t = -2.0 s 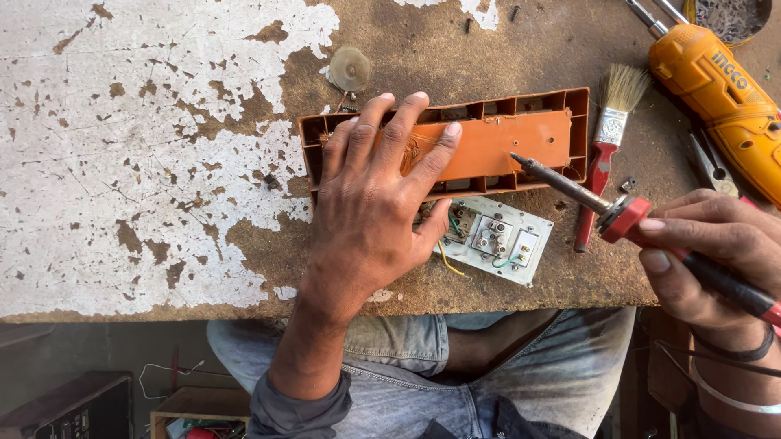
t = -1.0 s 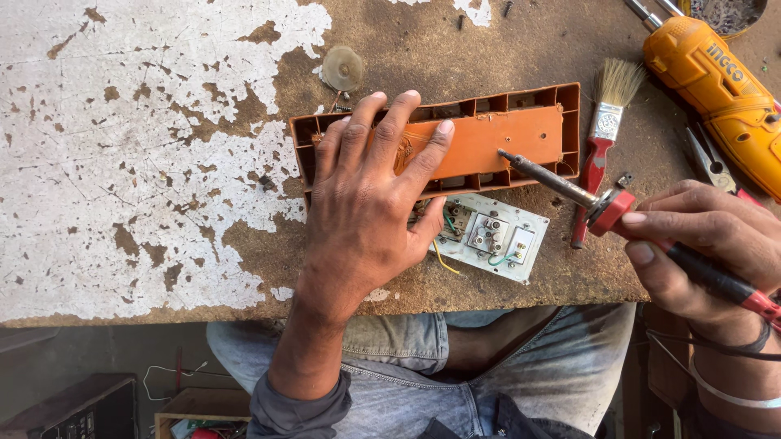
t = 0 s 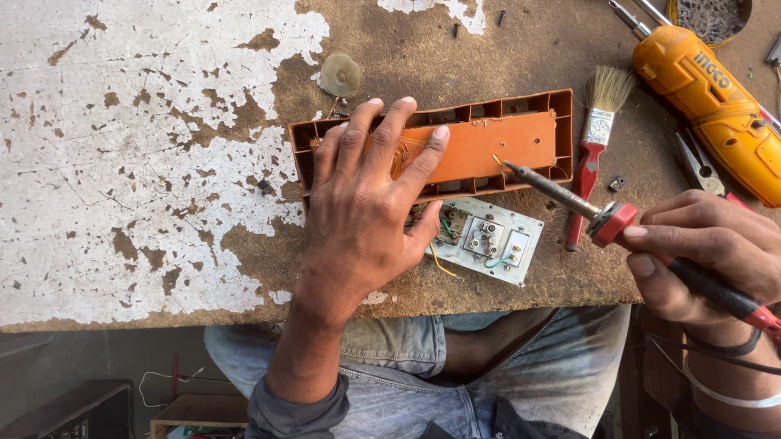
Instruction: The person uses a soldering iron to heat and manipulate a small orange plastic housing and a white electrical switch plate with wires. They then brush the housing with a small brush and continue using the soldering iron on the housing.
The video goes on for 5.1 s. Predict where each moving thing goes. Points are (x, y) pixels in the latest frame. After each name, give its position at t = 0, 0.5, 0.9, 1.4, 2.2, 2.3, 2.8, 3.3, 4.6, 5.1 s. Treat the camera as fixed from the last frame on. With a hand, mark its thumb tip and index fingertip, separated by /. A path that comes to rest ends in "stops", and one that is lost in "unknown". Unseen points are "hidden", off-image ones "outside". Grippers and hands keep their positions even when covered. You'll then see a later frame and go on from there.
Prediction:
red and black soldering iron: (614, 224) (609, 227) (608, 227) (611, 231) (600, 225) (599, 222) (596, 219) (593, 214) (597, 205) (592, 213)
right hand: (634, 243)/(638, 228) (631, 245)/(635, 230) (633, 248)/(637, 232) (634, 247)/(637, 235) (624, 244)/(625, 228) (621, 242)/(623, 226) (614, 244)/(617, 225) (610, 238)/(614, 219) (611, 229)/(619, 209) (608, 233)/(613, 221)

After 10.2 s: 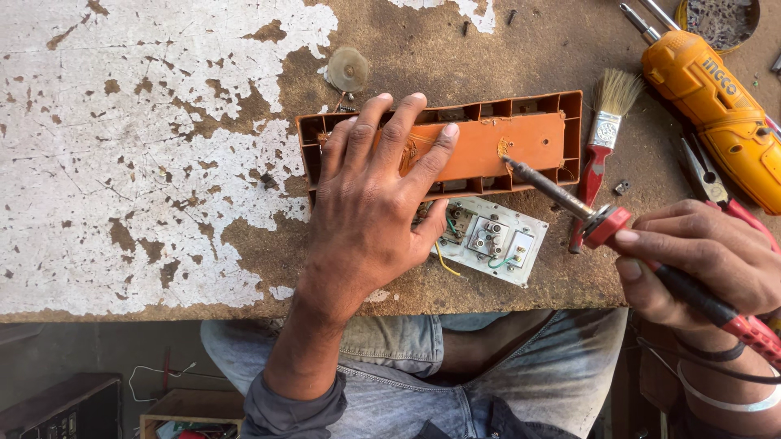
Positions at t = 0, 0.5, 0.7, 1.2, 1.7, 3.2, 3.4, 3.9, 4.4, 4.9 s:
red and black soldering iron: (607, 227) (608, 230) (611, 229) (613, 232) (610, 237) (612, 241) (612, 242) (609, 241) (604, 245) (609, 237)
right hand: (626, 246)/(628, 231) (630, 246)/(631, 234) (631, 248)/(633, 234) (631, 251)/(635, 236) (629, 255)/(634, 244) stops

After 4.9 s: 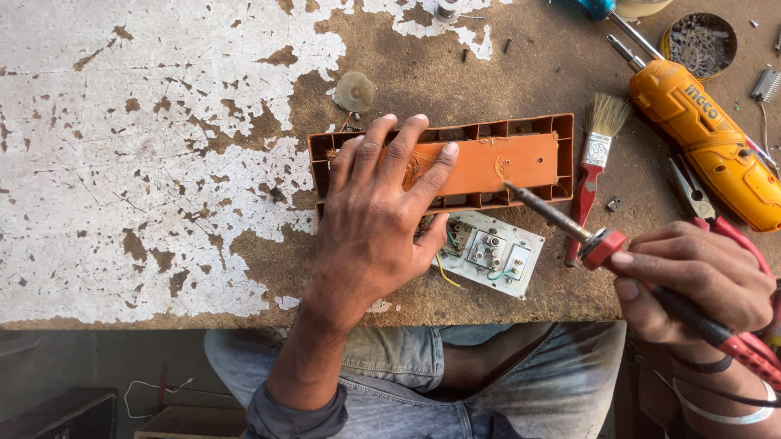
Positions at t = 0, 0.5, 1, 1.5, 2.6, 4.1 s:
red and black soldering iron: (603, 249) (606, 245) (603, 243) (600, 242) (594, 239) (566, 189)
orange plastic housing: (443, 166) (442, 167) (441, 165) (442, 163) (442, 163) (407, 149)
left hand: (443, 218)/(447, 153) (443, 220)/(446, 156) (443, 219)/(446, 153) (443, 219)/(446, 153) (443, 219)/(448, 152) (424, 197)/(403, 130)
right hand: (622, 266)/(625, 253) (623, 266)/(623, 252) (619, 266)/(622, 251) (619, 264)/(622, 249) (613, 261)/(616, 248) (582, 204)/(589, 187)

